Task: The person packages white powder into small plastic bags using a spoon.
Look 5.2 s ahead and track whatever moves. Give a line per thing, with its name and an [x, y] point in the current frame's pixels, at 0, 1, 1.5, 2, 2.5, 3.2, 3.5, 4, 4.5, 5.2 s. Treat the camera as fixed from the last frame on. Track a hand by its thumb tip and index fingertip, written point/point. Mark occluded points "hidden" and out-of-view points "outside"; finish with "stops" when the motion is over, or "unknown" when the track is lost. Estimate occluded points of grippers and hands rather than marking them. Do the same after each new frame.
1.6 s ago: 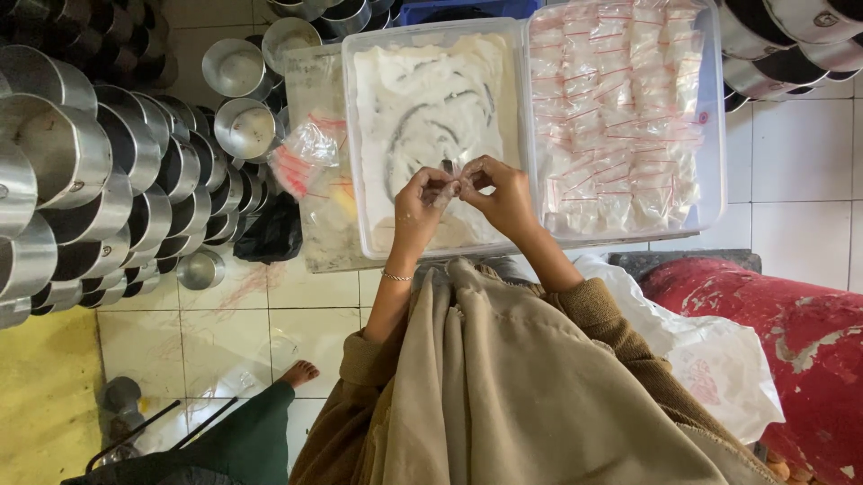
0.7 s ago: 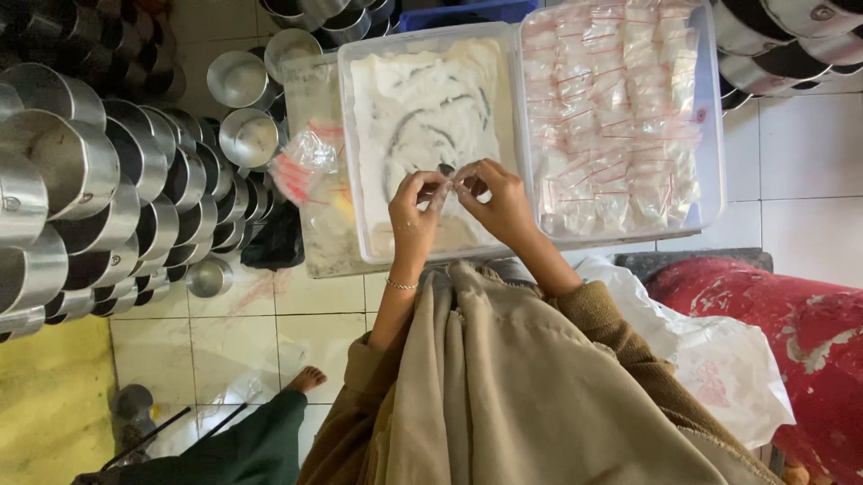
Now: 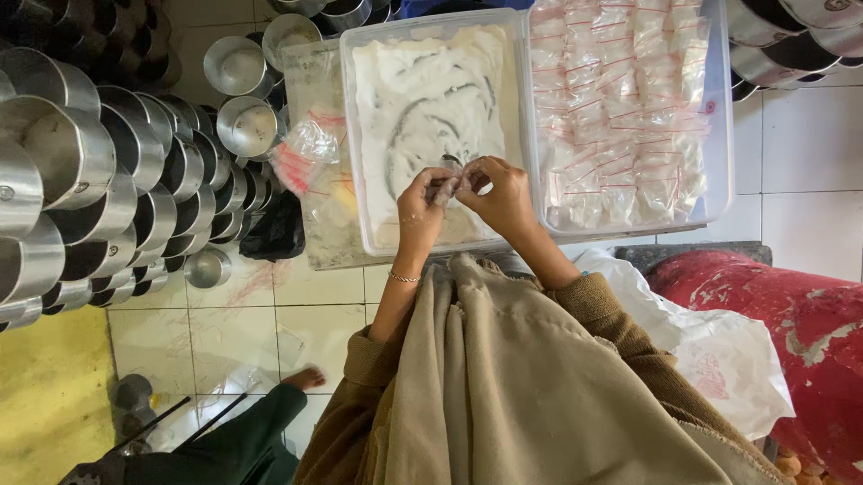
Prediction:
metal spoon: [452, 164] [452, 164] [452, 164] [452, 164] [470, 181] [476, 125] [486, 84] [459, 63] [429, 115] [475, 130]
small clear zip bag: [450, 187] [450, 186] [448, 187] [448, 183] [426, 190] [392, 191] [383, 198] [382, 203] [382, 195] [394, 173]
left hand: [451, 182]/[451, 176] [454, 186]/[452, 184] [454, 185]/[451, 184] [449, 185]/[440, 183] [431, 183]/[425, 183] [393, 186]/[388, 175] [388, 192]/[375, 186] [391, 198]/[379, 197] [392, 187]/[383, 190] [396, 168]/[389, 166]
right hand: [461, 186]/[466, 172] [458, 188]/[464, 179] [457, 191]/[466, 181] [466, 184]/[470, 175] [497, 211]/[498, 196] [500, 131]/[495, 125] [509, 79]/[503, 75] [461, 57]/[455, 54] [447, 99]/[439, 109] [515, 103]/[501, 113]

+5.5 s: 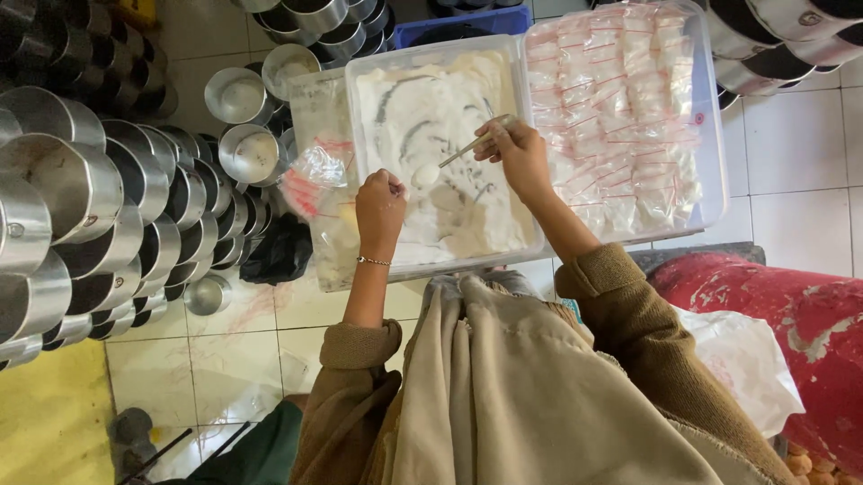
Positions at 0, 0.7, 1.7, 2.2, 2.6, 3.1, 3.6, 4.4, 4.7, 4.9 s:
metal spoon: [458, 154] [441, 162] [504, 108] [499, 88] [445, 122] [431, 152] [442, 151] [448, 160] [425, 192] [434, 203]
small clear zip bag: [401, 193] [403, 188] [408, 211] [403, 214] [397, 214] [383, 220] [385, 213] [400, 195] [406, 196] [406, 199]
left hand: [402, 187]/[395, 185] [406, 180]/[399, 183] [410, 201]/[407, 203] [407, 204]/[404, 206] [400, 204]/[396, 206] [386, 208]/[381, 210] [386, 199]/[382, 202] [404, 187]/[402, 187] stops
right hand: [494, 122]/[482, 134] [458, 140]/[453, 148] [508, 114]/[511, 108] [502, 86]/[499, 81] [469, 111]/[457, 112] [464, 128]/[451, 138] [481, 122]/[467, 134] [471, 134]/[462, 146] [443, 189]/[436, 186] [448, 210]/[446, 201]

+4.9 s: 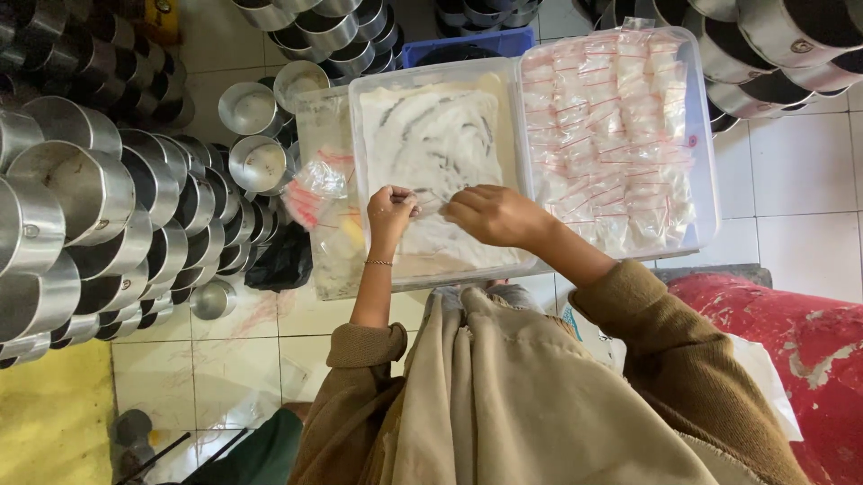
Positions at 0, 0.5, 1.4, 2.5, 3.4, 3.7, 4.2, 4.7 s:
metal spoon: [440, 210] [491, 215] hidden [491, 192] stops
small clear zip bag: [413, 206] [419, 201] [446, 204] [545, 194] [694, 146] [673, 137] [659, 145] [515, 147]
left hand: [414, 195]/[410, 194] [420, 190]/[417, 192] [445, 202]/[441, 192] [532, 182]/[528, 180] [668, 144]/[663, 142] [640, 144]/[634, 132] [638, 144]/[640, 137] [505, 145]/[493, 151]
right hand: [453, 217]/[451, 208] [491, 261]/[488, 246] [459, 198]/[461, 190] [545, 192]/[545, 185] [696, 138]/[694, 137] [666, 148]/[690, 131] [658, 148]/[682, 120] [517, 150]/[517, 136]

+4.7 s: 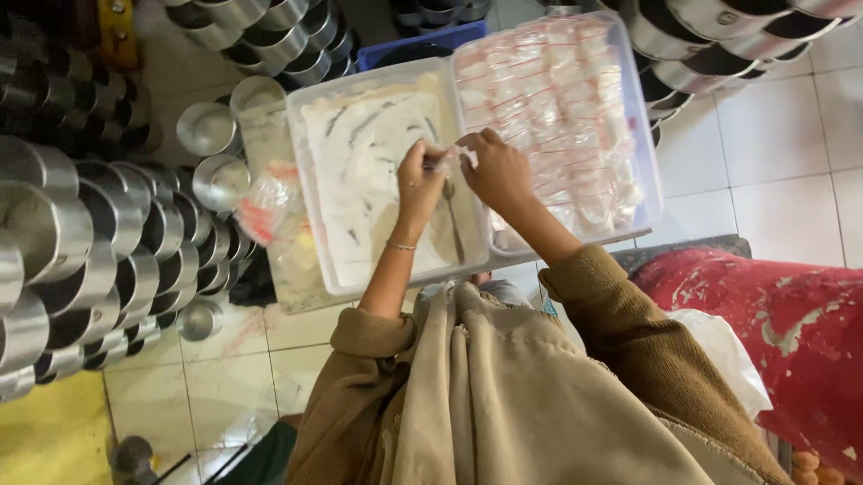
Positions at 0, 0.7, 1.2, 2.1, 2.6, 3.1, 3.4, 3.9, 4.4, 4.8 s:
small clear zip bag: [454, 158] [257, 258] hidden hidden [276, 257] stops
small clear zip bag: hidden hidden hidden [297, 228] [392, 212] [401, 216] [398, 221] [397, 225] stops
left hand: [453, 152]/[443, 160] [305, 248]/[281, 241] [303, 254]/[286, 246] [303, 214]/[297, 214] [402, 213]/[388, 201] [405, 214]/[403, 208] [402, 216]/[403, 213] [398, 220]/[399, 217] [397, 224]/[395, 219] [392, 222]/[390, 214]
right hand: [465, 157]/[463, 143] [303, 235]/[299, 233] [302, 221]/[292, 215] [331, 218]/[321, 205] [403, 203]/[403, 182] [406, 210]/[410, 188] [403, 213]/[403, 192] [401, 225]/[404, 213] [401, 229]/[402, 221] [397, 232]/[398, 222]

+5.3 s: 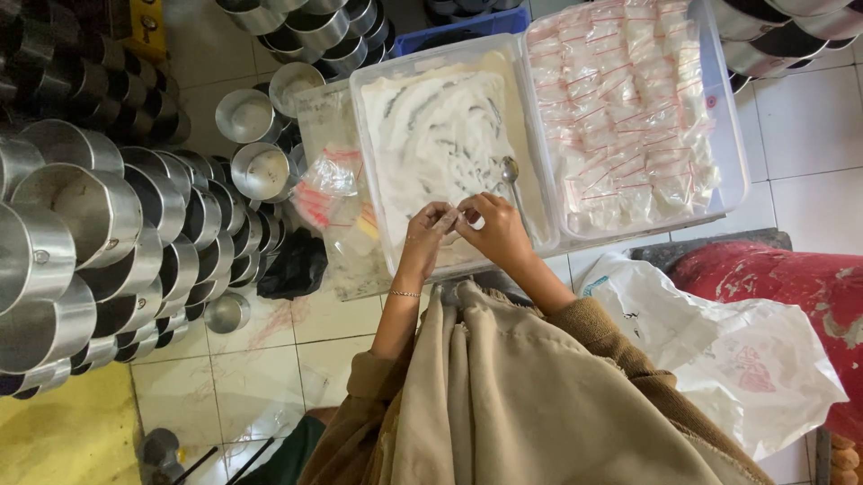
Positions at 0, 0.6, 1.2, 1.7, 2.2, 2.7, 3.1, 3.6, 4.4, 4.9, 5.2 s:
left hand: [451, 212]/[453, 212] [454, 212]/[451, 211] [457, 214]/[453, 210] [455, 214]/[454, 211] [463, 219]/[463, 213] [456, 213]/[455, 206] [458, 208]/[455, 202] [456, 208]/[451, 209] [464, 211]/[456, 206] [468, 215]/[462, 206] [473, 216]/[468, 208]
right hand: [460, 218]/[463, 209] [460, 215]/[464, 207] [464, 217]/[467, 206] [465, 217]/[465, 208] [465, 221]/[473, 210] [462, 210]/[467, 201] [464, 216]/[463, 197] [464, 214]/[463, 205] [471, 212]/[472, 204] [474, 212]/[475, 202] [478, 212]/[481, 204]

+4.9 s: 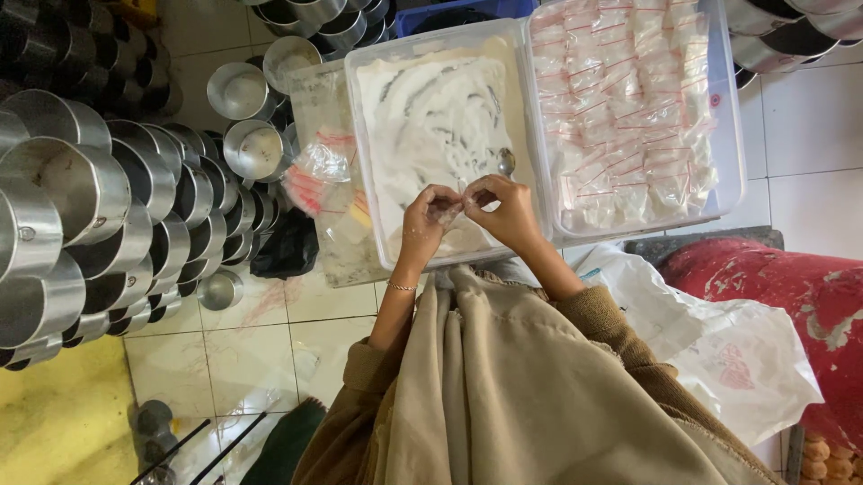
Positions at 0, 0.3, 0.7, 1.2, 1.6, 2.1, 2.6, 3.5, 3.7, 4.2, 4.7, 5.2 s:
metal spoon: [508, 167] [508, 167] [508, 167] [508, 167] [508, 167] [508, 167] [508, 167] [507, 183] [506, 184] [489, 164] [462, 149] [446, 214]
small clear zip bag: [454, 207] [460, 209] [462, 209] [463, 213] [467, 207] [462, 206] [467, 206] [443, 215] [437, 217] [405, 216] [392, 219] [379, 211]
left hand: [461, 205]/[455, 196] [466, 207]/[462, 198] [467, 202]/[463, 195] [469, 207]/[466, 201] [471, 201]/[465, 196] [465, 202]/[462, 195] [463, 201]/[461, 196] [454, 207]/[447, 203] [445, 210]/[440, 207] [415, 205]/[411, 205] [401, 208]/[395, 213] [386, 201]/[380, 203]
right hand: [467, 203]/[469, 193] [472, 203]/[475, 195] [475, 207]/[478, 197] [476, 211]/[481, 198] [476, 207]/[482, 196] [474, 201]/[475, 192] [481, 193]/[482, 192] [492, 224]/[498, 207] [505, 225]/[507, 212] [496, 175]/[497, 162] [489, 142]/[474, 141] [467, 181]/[457, 199]

